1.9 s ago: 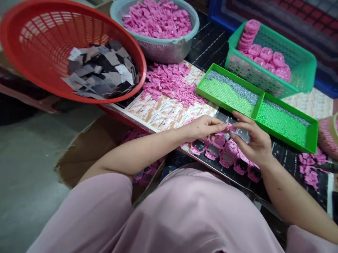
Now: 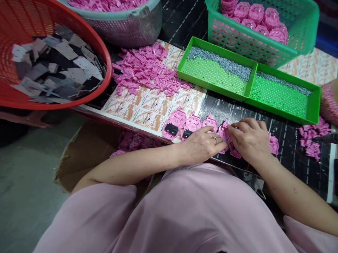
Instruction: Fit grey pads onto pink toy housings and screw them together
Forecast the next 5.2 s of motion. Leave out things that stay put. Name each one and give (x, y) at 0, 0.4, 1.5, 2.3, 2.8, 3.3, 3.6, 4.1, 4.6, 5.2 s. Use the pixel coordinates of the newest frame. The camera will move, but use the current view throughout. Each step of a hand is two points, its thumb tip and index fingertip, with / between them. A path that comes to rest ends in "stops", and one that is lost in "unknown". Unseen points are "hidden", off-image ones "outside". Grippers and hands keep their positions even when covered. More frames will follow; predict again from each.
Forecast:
small pink plastic clip: hidden hidden (221, 127) (216, 132) (210, 120) (210, 120) (210, 121) (209, 120) (209, 120) hidden
small pink plastic clip: hidden hidden hidden hidden hidden hidden hidden hidden (159, 85) (198, 110)
left hand: (220, 145)/(223, 146) (220, 144)/(223, 144) (223, 134)/(227, 114) (208, 132)/(214, 118) (203, 148)/(206, 139) (203, 147)/(207, 139) (203, 145)/(207, 139) (165, 102)/(172, 101) (160, 87)/(162, 83) (194, 116)/(197, 107)
right hand: (230, 131)/(228, 128) (232, 128)/(229, 127) (225, 135)/(224, 131) (222, 136)/(217, 132) (215, 127)/(212, 123) (213, 124)/(213, 123) (215, 124)/(213, 123) (209, 129)/(212, 123) (218, 121)/(217, 118) (205, 118)/(201, 113)

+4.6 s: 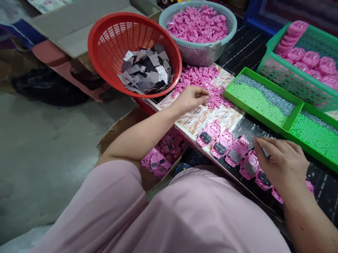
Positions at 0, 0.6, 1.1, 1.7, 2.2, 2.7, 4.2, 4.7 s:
small pink plastic clip: (208, 97) (241, 127) (226, 134) (227, 133) (227, 133) hidden hidden hidden
small pink plastic clip: hidden hidden hidden hidden hidden (226, 127) (218, 131) (214, 124)
left hand: (209, 99)/(210, 96) (236, 132)/(239, 125) (218, 154)/(223, 149) (199, 104)/(201, 105) (199, 92)/(202, 94) (223, 130)/(230, 125) (210, 130)/(216, 122) (209, 144)/(210, 132)
right hand: (254, 143)/(254, 140) (244, 136)/(242, 131) (233, 137)/(230, 134) (229, 139)/(230, 134) (240, 137)/(240, 133) (231, 133)/(227, 123) (224, 137)/(222, 132) (217, 127)/(217, 126)

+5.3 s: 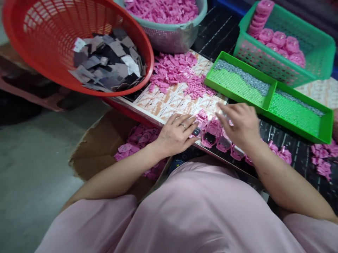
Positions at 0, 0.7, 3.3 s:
left hand: (199, 137)/(201, 125) (213, 144)/(217, 125) (211, 125)/(210, 110)
right hand: (222, 117)/(221, 108) (249, 169)/(252, 154) outside

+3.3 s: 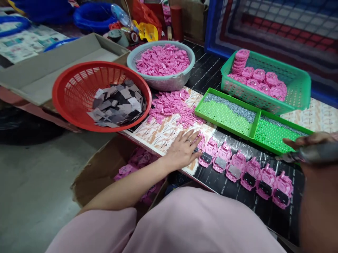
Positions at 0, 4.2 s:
left hand: (201, 152)/(201, 138) (215, 150)/(210, 148)

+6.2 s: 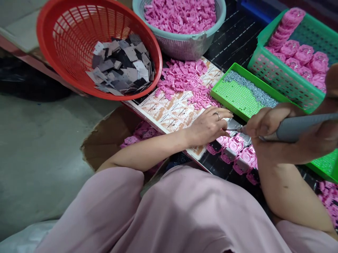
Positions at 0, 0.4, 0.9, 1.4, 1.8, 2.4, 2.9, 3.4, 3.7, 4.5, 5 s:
grey electric screwdriver: (296, 129) (309, 139) (298, 130) (321, 105) (314, 76) (322, 84) (304, 124) (334, 102) (331, 78) outside (337, 143)
left hand: (229, 134)/(223, 129) (232, 136)/(227, 132) (222, 153)/(225, 136) (220, 159)/(225, 138) (220, 158)/(227, 134) (221, 158)/(226, 134) (221, 157)/(225, 135) (221, 159)/(226, 134) (232, 158)/(237, 138) (233, 161)/(239, 142) (233, 160)/(238, 142)

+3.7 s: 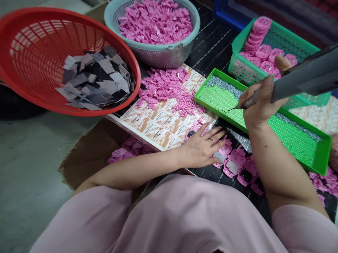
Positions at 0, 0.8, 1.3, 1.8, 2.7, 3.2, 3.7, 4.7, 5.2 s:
grey electric screwdriver: (293, 83) (304, 140) (305, 145) (304, 163) (299, 174) (312, 176) (316, 190) (330, 179) (337, 174)
left hand: (222, 163)/(225, 141) (224, 165)/(228, 145) (224, 164)/(227, 146) (224, 164)/(228, 145) (225, 164)/(228, 145) (228, 153)/(228, 143) (230, 151)/(224, 147) (225, 158)/(227, 141) (226, 159)/(230, 142)
right hand: (272, 75)/(276, 59) (306, 123)/(285, 125) (262, 135)/(267, 123) (283, 156)/(295, 132) (280, 166)/(286, 145) outside/(334, 149) outside unknown

